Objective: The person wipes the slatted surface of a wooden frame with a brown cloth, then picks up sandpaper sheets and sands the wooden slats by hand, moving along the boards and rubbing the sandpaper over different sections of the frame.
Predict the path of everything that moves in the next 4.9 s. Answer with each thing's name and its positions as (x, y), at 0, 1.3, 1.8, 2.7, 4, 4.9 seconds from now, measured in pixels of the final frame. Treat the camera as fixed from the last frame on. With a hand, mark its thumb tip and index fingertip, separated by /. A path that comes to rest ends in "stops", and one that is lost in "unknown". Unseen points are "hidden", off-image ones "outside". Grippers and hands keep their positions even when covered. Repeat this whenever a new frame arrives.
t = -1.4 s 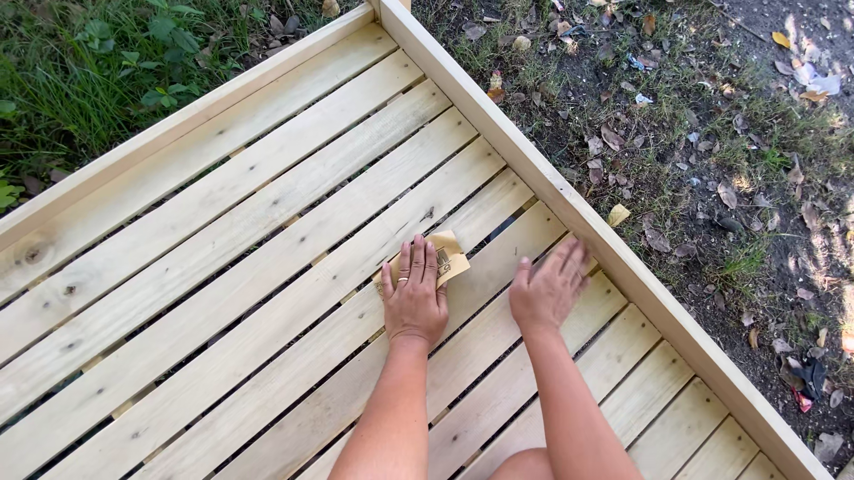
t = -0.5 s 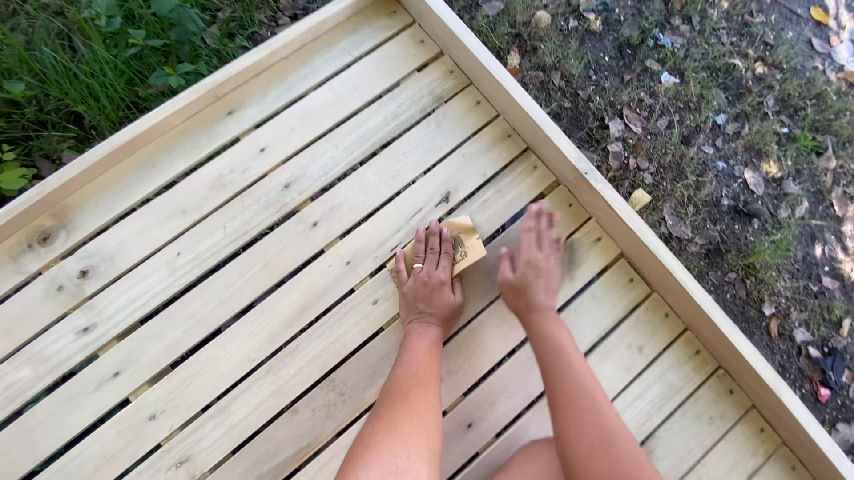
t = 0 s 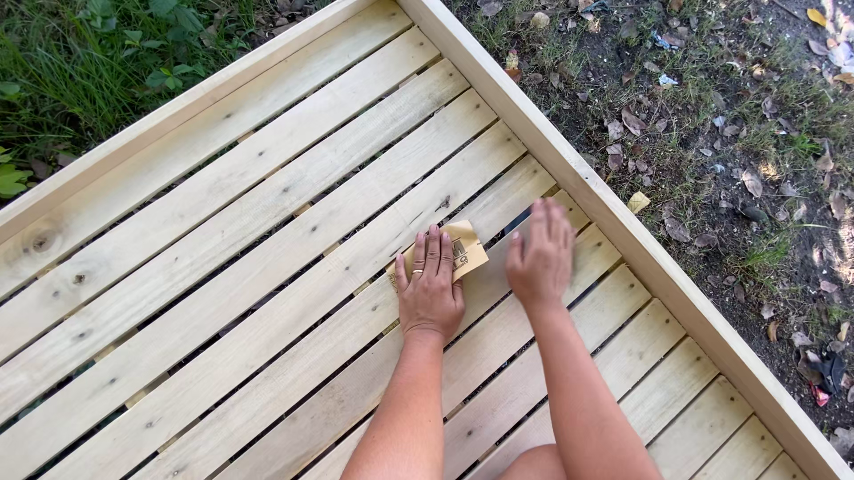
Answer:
tan and black sandpaper sheet: (440, 256) (360, 345) (517, 194) (399, 242) (408, 238) (415, 232)
left hand: (453, 278)/(443, 232) (380, 358)/(379, 321) (518, 218)/(515, 186) (394, 261)/(387, 251) (380, 265)/(395, 248) (387, 261)/(404, 242)
right hand: (506, 239)/(530, 203) (498, 265)/(523, 227) stops

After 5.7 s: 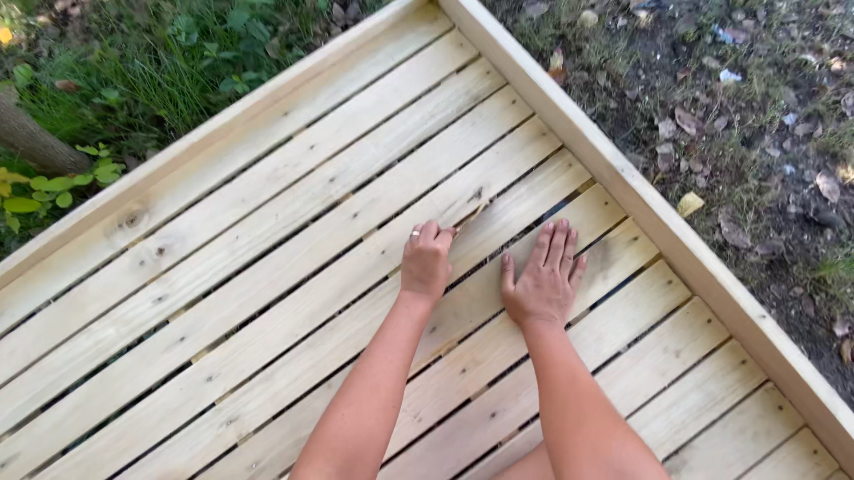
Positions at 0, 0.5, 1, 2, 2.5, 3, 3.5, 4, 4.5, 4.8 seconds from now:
tan and black sandpaper sheet: (464, 221) (482, 213) (473, 219) (462, 295) (451, 298) stops
left hand: (441, 248)/(452, 233) (456, 241)/(464, 229) (452, 249)/(464, 232) (478, 307)/(451, 286) (449, 241)/(444, 246) (450, 243)/(445, 240) (445, 237)/(438, 237) (443, 242)/(435, 245) (443, 237)/(434, 234) (444, 234)/(435, 226)

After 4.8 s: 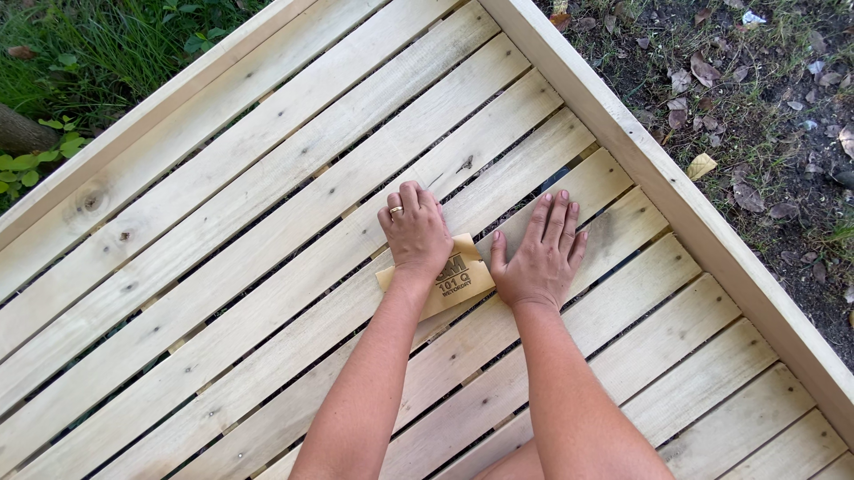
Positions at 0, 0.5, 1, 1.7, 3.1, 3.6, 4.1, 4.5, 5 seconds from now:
tan and black sandpaper sheet: (442, 277) (442, 277) (442, 277) (442, 277) (428, 231) (283, 336) (430, 188) (213, 319) (328, 191)
left hand: (434, 207)/(424, 199) (447, 191)/(448, 186) (445, 205)/(435, 203) (499, 166)/(492, 167) (452, 240)/(452, 210) (328, 330)/(313, 302) (465, 203)/(465, 170) (259, 333)/(240, 305) (372, 204)/(353, 176)
right hand: (501, 234)/(551, 194) (501, 235)/(550, 194) (501, 234)/(550, 194) (500, 235)/(551, 195) (505, 233)/(555, 193) (510, 233)/(560, 191) (521, 232)/(572, 190) (527, 216)/(573, 185) (441, 205)/(476, 169)

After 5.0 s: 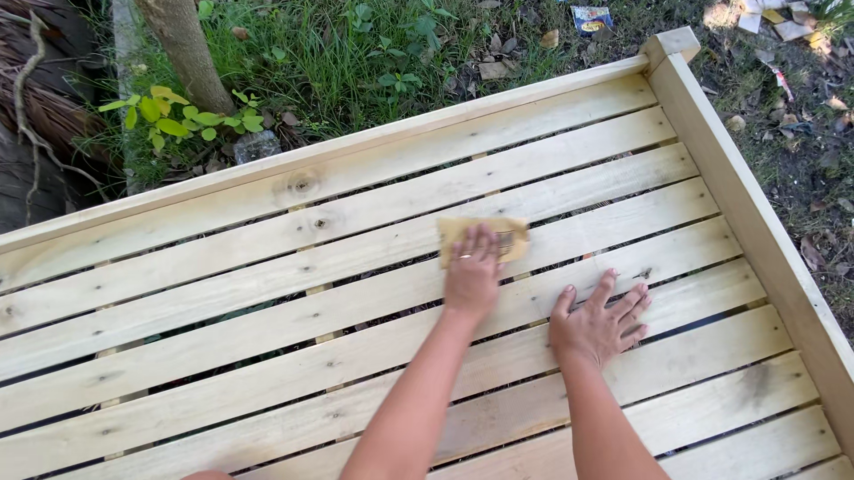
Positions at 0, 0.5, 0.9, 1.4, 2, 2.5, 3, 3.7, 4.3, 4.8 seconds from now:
tan and black sandpaper sheet: (482, 241) (338, 251) (532, 218) (281, 283) (474, 225) (452, 234) (456, 215) (456, 228) (459, 226) (465, 223)
left hand: (502, 264)/(492, 233) (365, 267)/(360, 239) (541, 242)/(537, 212) (320, 294)/(313, 265) (485, 249)/(485, 220) (475, 258)/(467, 230) (469, 242)/(440, 199) (456, 242)/(447, 233) (461, 240)/(453, 232) (466, 238)/(456, 231)

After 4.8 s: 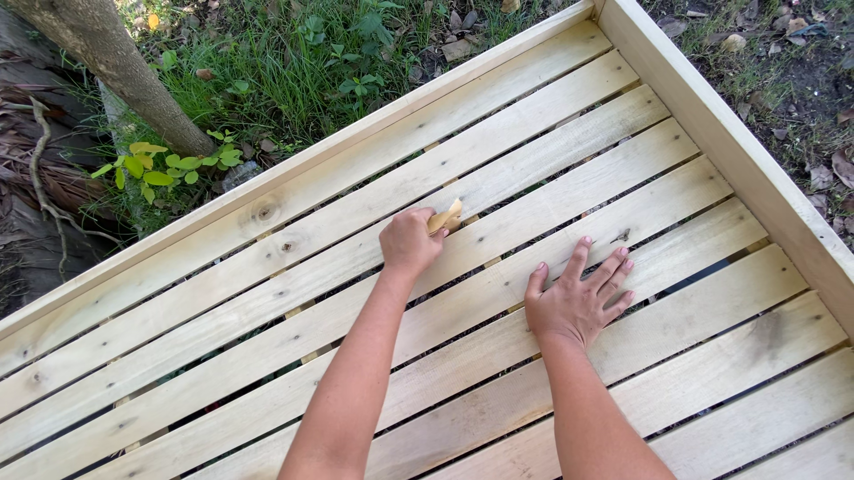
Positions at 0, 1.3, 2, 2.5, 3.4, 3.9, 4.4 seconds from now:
tan and black sandpaper sheet: (443, 217) (333, 238) (498, 216) (274, 294) (306, 270) (408, 262) (345, 254)
left hand: (446, 232)/(434, 227) (360, 238)/(344, 227) (512, 242)/(503, 205) (313, 288)/(284, 266) (340, 278)/(313, 251) (423, 268)/(423, 261) (307, 265)/(311, 255)
right hand: (545, 270)/(589, 238) (547, 269)/(591, 238) (550, 270)/(596, 239) (551, 267)/(597, 237) (569, 261)/(617, 230) (574, 260)/(619, 230) (420, 204)/(413, 208)

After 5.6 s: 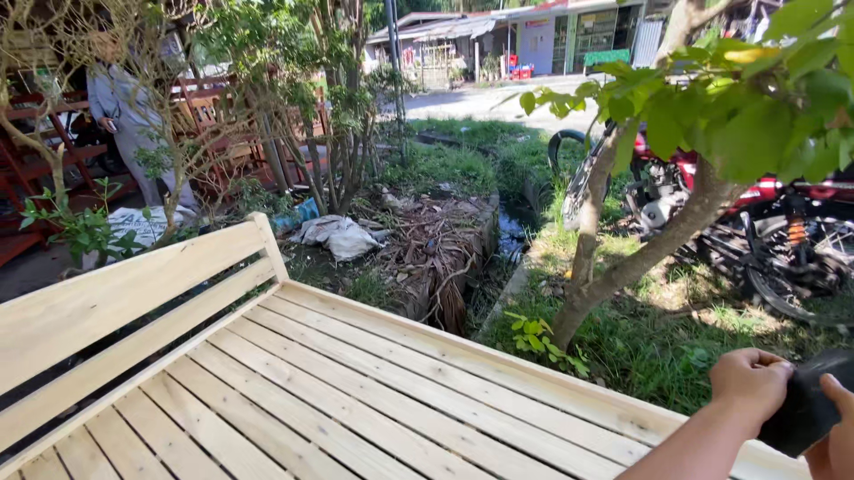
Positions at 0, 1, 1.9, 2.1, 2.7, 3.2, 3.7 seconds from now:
tan and black sandpaper sheet: (809, 403) (662, 373) outside outside outside outside outside
left hand: (795, 357)/(790, 360) (625, 338)/(633, 342) outside outside (607, 450)/(590, 418) (590, 451)/(587, 417) (597, 451)/(593, 417)
right hand: (815, 362)/(783, 363) (651, 358)/(660, 343) outside outside outside/(711, 478) outside outside

